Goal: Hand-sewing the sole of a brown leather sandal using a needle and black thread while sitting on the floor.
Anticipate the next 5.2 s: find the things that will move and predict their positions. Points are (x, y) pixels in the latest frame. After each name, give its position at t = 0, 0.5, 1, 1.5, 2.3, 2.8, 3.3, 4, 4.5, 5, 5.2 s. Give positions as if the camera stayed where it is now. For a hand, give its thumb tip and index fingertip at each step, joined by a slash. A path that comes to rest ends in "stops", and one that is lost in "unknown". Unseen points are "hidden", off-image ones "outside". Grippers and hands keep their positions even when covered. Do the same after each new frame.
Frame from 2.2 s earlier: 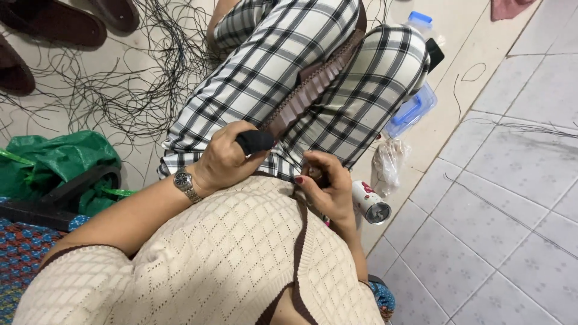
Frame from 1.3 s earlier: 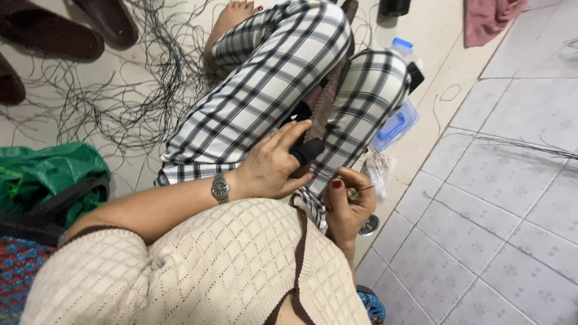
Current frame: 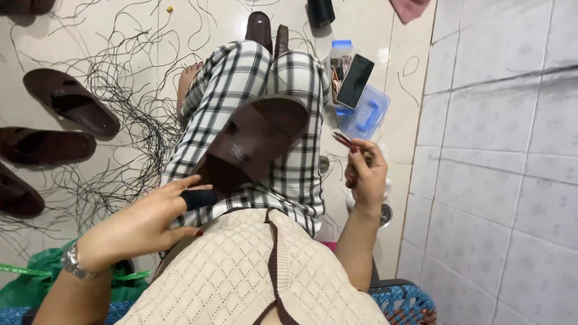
brown leather sandal: (250, 144) (247, 153) (247, 153) (247, 153) (238, 156) (183, 173) (268, 112) (253, 97) (254, 101) (267, 100) (257, 104)
wooden-handled sewing awl: (365, 159) (340, 162) (342, 156) (337, 158) (309, 89) (337, 112) (367, 137) (296, 109) (289, 124) (306, 143) (302, 163)
black sewing thread: (309, 158) (292, 103) (309, 104) (311, 95) (286, 67) (277, 161) (160, 106) (132, 104) (151, 149) (183, 131) (263, 161)
left hand: (195, 229)/(217, 197) (300, 90)/(266, 95) (310, 85)/(311, 59) (296, 77)/(299, 86) (283, 117)/(280, 107) (257, 181)/(273, 145) (127, 183)/(98, 129) (26, 126)/outside (17, 125)/(35, 132) (125, 131)/(107, 145) (243, 179)/(250, 177)
right hand: (353, 152)/(355, 143) (328, 155)/(327, 149) (330, 150)/(331, 145) (323, 153)/(324, 146) (286, 87)/(288, 72) (261, 175)/(265, 166) (345, 134)/(347, 106) (285, 105)/(288, 82) (267, 122)/(276, 91) (287, 142)/(290, 120) (281, 166)/(274, 151)

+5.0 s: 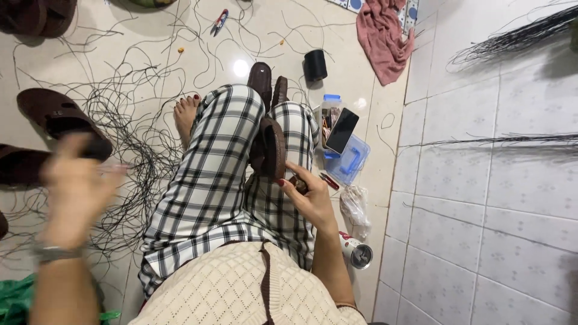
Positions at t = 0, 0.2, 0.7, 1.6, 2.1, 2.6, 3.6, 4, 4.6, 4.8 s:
brown leather sandal: (269, 149) (263, 154) (263, 154) (260, 161) (260, 166) (270, 168) (271, 169) (269, 168) (269, 168) (261, 164)
wooden-handled sewing awl: (298, 184) (293, 202) (301, 217) (271, 199) (286, 179) (286, 199) (289, 196) (290, 191) (282, 185) (280, 203)
black sewing thread: (181, 169) (258, 200) (269, 202) (265, 191) (249, 174) hidden hidden hidden (267, 176) (262, 176)
left hand: (125, 168)/(105, 181) (238, 216)/(245, 214) (259, 228)/(252, 223) (246, 175)/(257, 161) (228, 175)/(220, 167) (272, 190)/(259, 169) (268, 193)/(267, 162) (265, 196)/(270, 158) (267, 192)/(262, 165) (258, 212)/(238, 209)
right hand: (281, 183)/(284, 163) (275, 205)/(269, 191) (284, 223)/(279, 200) (269, 199)/(286, 166) (288, 184)/(288, 153) (298, 199)/(284, 181) (303, 202)/(288, 185) (299, 204)/(288, 187) (283, 194)/(281, 182) (293, 175)/(285, 154)

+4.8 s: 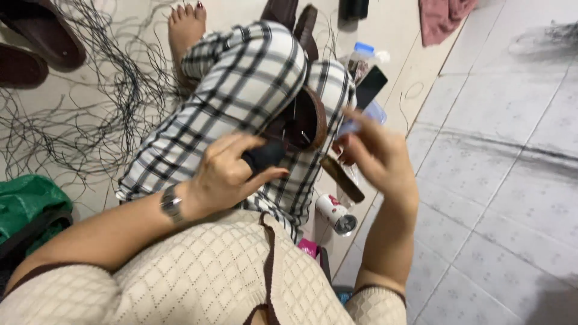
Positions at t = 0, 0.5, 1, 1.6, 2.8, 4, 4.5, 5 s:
brown leather sandal: (303, 119) (289, 114) (301, 117) (301, 117) (300, 121) (300, 115) (299, 118) (306, 125)
wooden-handled sewing awl: (341, 179) (341, 179) (315, 168) (328, 188) (329, 191) (327, 174) (344, 184) (336, 178)
black sewing thread: (296, 131) (274, 140) (306, 154) (310, 164) (293, 167) (301, 152) (204, 90) hidden
left hand: (285, 173)/(261, 161) (260, 164)/(250, 165) (283, 180)/(288, 172) (282, 165)/(292, 152) (273, 169)/(272, 162) (294, 141)/(272, 144) (124, 35)/(107, 31) (292, 158)/(305, 115)
right hand: (338, 141)/(335, 114) (305, 124)/(311, 90) (316, 166)/(314, 153) (335, 197)/(327, 172) (312, 186)/(307, 180) (307, 159)/(305, 165) (334, 186)/(326, 161) (331, 176)/(318, 151)

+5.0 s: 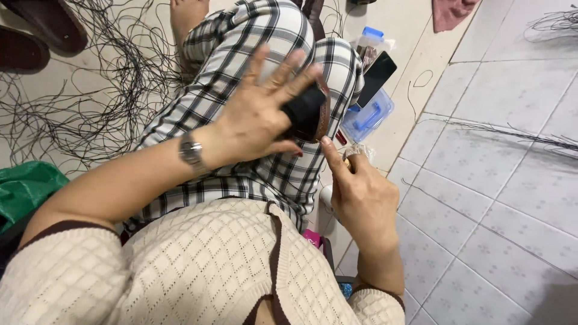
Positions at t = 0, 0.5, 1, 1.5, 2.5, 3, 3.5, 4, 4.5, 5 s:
brown leather sandal: (314, 110) (321, 122) (316, 119) (305, 112) (303, 108) (300, 113) (294, 112) (299, 118) (302, 111) (302, 111)
wooden-handled sewing awl: (347, 163) (343, 155) (338, 155) (324, 176) (339, 201) (345, 191) (449, 232) (319, 182) (318, 196) (336, 171)
black sewing thread: hidden hidden hidden (296, 154) (310, 170) (314, 174) (373, 190) (297, 162) (294, 172) (250, 125)
left hand: (298, 146)/(314, 100) (302, 136)/(306, 117) (302, 129)/(309, 114) (282, 157)/(268, 150) (290, 153)/(300, 137) (287, 157)/(287, 149) (113, 15)/outside (289, 157)/(267, 152) (291, 154)/(271, 152) (71, 35)/(43, 32)
right hand: (339, 164)/(326, 137) (335, 166)/(328, 141) (332, 156)/(323, 139) (316, 179)/(314, 160) (315, 194)/(317, 184) (329, 188)/(327, 186) (482, 247)/(463, 229) (300, 171)/(304, 165) (296, 188)/(292, 187) (327, 173)/(318, 151)

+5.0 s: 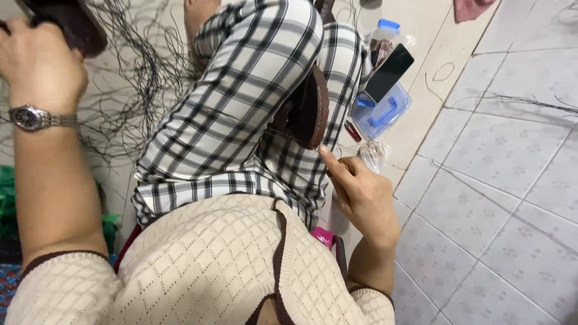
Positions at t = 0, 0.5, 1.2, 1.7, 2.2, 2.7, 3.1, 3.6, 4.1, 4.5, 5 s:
brown leather sandal: (305, 108) (314, 120) (313, 131) (314, 123) (303, 118) (303, 118) (301, 113) (305, 118) (299, 119) (299, 119) (302, 115)
wooden-handled sewing awl: (341, 170) (345, 177) (337, 167) (340, 166) (318, 177) (329, 184) (340, 203) (357, 190) (425, 212) (371, 186) (327, 178)
black sewing thread: (257, 125) hidden hidden hidden (304, 163) (306, 162) (311, 174) (327, 172) (353, 183) (329, 165) (302, 157)
left hand: (85, 43)/(59, 41) (306, 147)/(311, 132) (306, 136)/(296, 136) (302, 133)/(304, 123) (277, 176)/(284, 156) (286, 172)/(294, 157) (290, 159)/(299, 142) (289, 161)/(289, 154) (155, 67)/(141, 52) (258, 157)/(272, 145) (290, 147)/(269, 149)
right hand: (332, 172)/(322, 150) (336, 190)/(325, 149) (333, 172)/(318, 153) (327, 167)/(319, 147) (317, 174)/(313, 163) (334, 190)/(319, 168) (314, 197)/(318, 192) (340, 189)/(339, 194) (447, 214)/(454, 207) (374, 182)/(385, 161) (305, 168)/(305, 171)

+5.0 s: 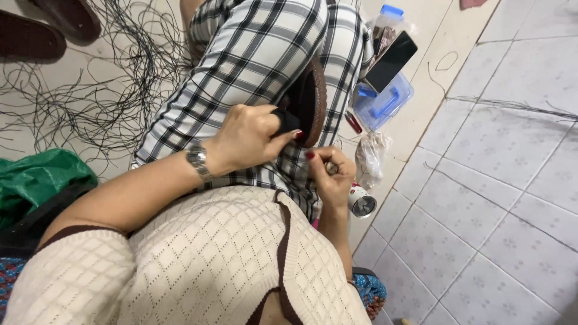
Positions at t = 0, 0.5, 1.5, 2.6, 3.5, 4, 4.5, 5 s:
brown leather sandal: (306, 102) (308, 103) (311, 106) (306, 106) (304, 107) (299, 91) (305, 100) (307, 105)
wooden-handled sewing awl: (331, 168) (345, 169) (341, 166) (328, 164) (352, 191) (354, 169) (324, 183) (496, 186)
black sewing thread: (304, 146) (220, 97) hidden (310, 151) (314, 168) (316, 153) (290, 167) (402, 155)
left hand: (293, 135)/(271, 138) (109, 19)/(81, 37) (307, 139)/(296, 129) (275, 171)/(294, 147) (295, 153)/(298, 134) (300, 146)/(287, 139) (275, 164)/(270, 160) (87, 22)/(70, 6)
right hand: (307, 157)/(307, 161) (334, 168)/(324, 145) (337, 176)/(324, 147) (327, 163)/(323, 151) (324, 188)/(326, 183) (331, 160)/(335, 165) (306, 175)/(301, 162) (485, 167)/(520, 164)

